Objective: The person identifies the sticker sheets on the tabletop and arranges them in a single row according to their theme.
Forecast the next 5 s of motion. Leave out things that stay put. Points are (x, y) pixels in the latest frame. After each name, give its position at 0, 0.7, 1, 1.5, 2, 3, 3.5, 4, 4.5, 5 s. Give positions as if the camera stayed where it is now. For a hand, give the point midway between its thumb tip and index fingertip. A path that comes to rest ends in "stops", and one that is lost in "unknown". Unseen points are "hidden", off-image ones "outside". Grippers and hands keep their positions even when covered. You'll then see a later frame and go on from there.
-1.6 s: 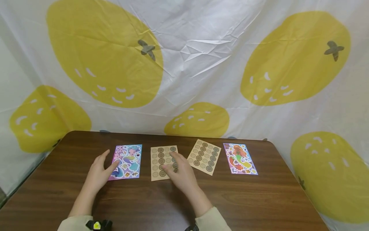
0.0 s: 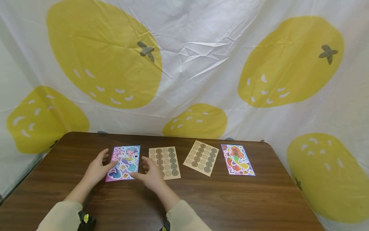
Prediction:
left hand: (119, 153) (118, 151) (118, 151) (119, 153) (120, 154) (122, 155) (125, 156) (126, 157) (125, 158) (119, 161)

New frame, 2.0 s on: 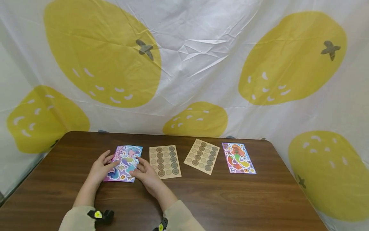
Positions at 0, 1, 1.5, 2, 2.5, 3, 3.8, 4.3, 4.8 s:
blue-haired mermaid sticker sheet: (124, 163) (125, 163) (127, 163) (127, 164) (126, 165) (123, 169) (119, 175) (120, 180) (119, 185)
left hand: (121, 153) (123, 155) (125, 155) (126, 156) (125, 158) (120, 161) (113, 164) (113, 166) (113, 170)
right hand: (139, 162) (139, 162) (139, 162) (138, 163) (138, 162) (140, 163) (142, 165) (141, 170) (139, 172)

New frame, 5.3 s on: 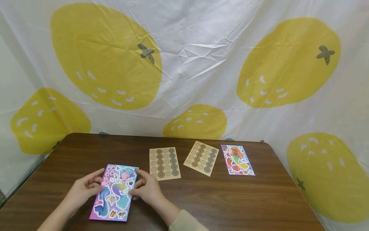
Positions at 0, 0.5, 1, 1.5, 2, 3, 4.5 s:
blue-haired mermaid sticker sheet: (115, 191) (114, 195) (111, 202) (108, 207) (106, 212) (102, 215) (100, 217)
left hand: (112, 174) (112, 178) (108, 183) (107, 188) (105, 193) (102, 196) (102, 198)
right hand: (136, 177) (133, 183) (130, 190) (128, 194) (126, 198) (121, 200) (120, 202)

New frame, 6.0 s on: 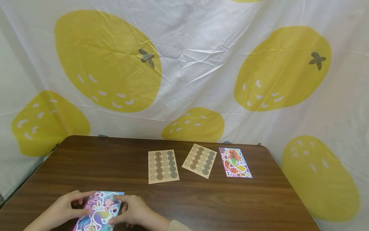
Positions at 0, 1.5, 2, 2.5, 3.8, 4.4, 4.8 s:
left hand: (101, 196) (110, 185) (115, 181) (120, 176) (143, 171) (152, 169) (156, 168)
right hand: (118, 203) (126, 190) (132, 184) (137, 181) (159, 173) (169, 170) (175, 170)

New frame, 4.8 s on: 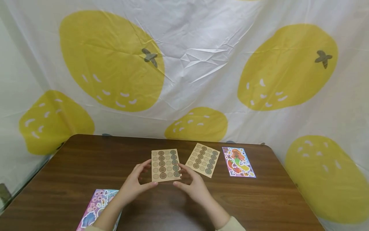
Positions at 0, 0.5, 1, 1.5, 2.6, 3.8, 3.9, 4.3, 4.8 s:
left hand: (159, 168) (164, 168) (175, 168) (185, 168) (207, 168) (225, 164) (226, 164) (229, 164) (230, 165)
right hand: (178, 169) (185, 168) (196, 166) (208, 166) (230, 162) (247, 157) (247, 157) (249, 158) (251, 159)

